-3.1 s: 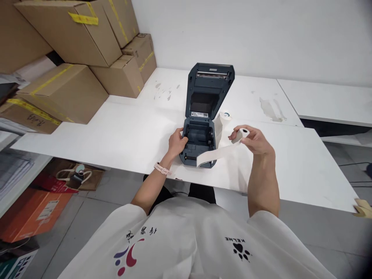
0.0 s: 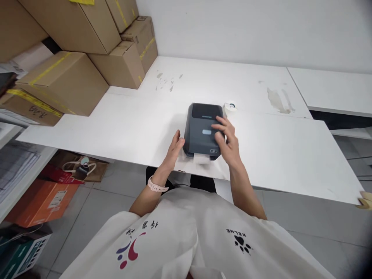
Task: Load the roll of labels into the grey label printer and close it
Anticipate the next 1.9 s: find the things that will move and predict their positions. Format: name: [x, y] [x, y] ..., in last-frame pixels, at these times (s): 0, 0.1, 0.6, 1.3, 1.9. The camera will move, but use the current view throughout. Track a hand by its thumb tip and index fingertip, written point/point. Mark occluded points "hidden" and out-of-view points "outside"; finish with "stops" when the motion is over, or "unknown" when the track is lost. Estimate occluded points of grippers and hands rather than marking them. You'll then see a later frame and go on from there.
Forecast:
grey label printer: [203, 132] [204, 132] [203, 133] [204, 133] [205, 118]
left hand: [183, 137]/[179, 129] [190, 136]/[182, 127] [191, 150]/[183, 144] [194, 157]/[198, 168] [191, 134]/[187, 126]
right hand: [220, 132]/[212, 125] [213, 140]/[210, 131] [216, 143]/[210, 136] [204, 148]/[204, 142] [240, 67]/[248, 40]

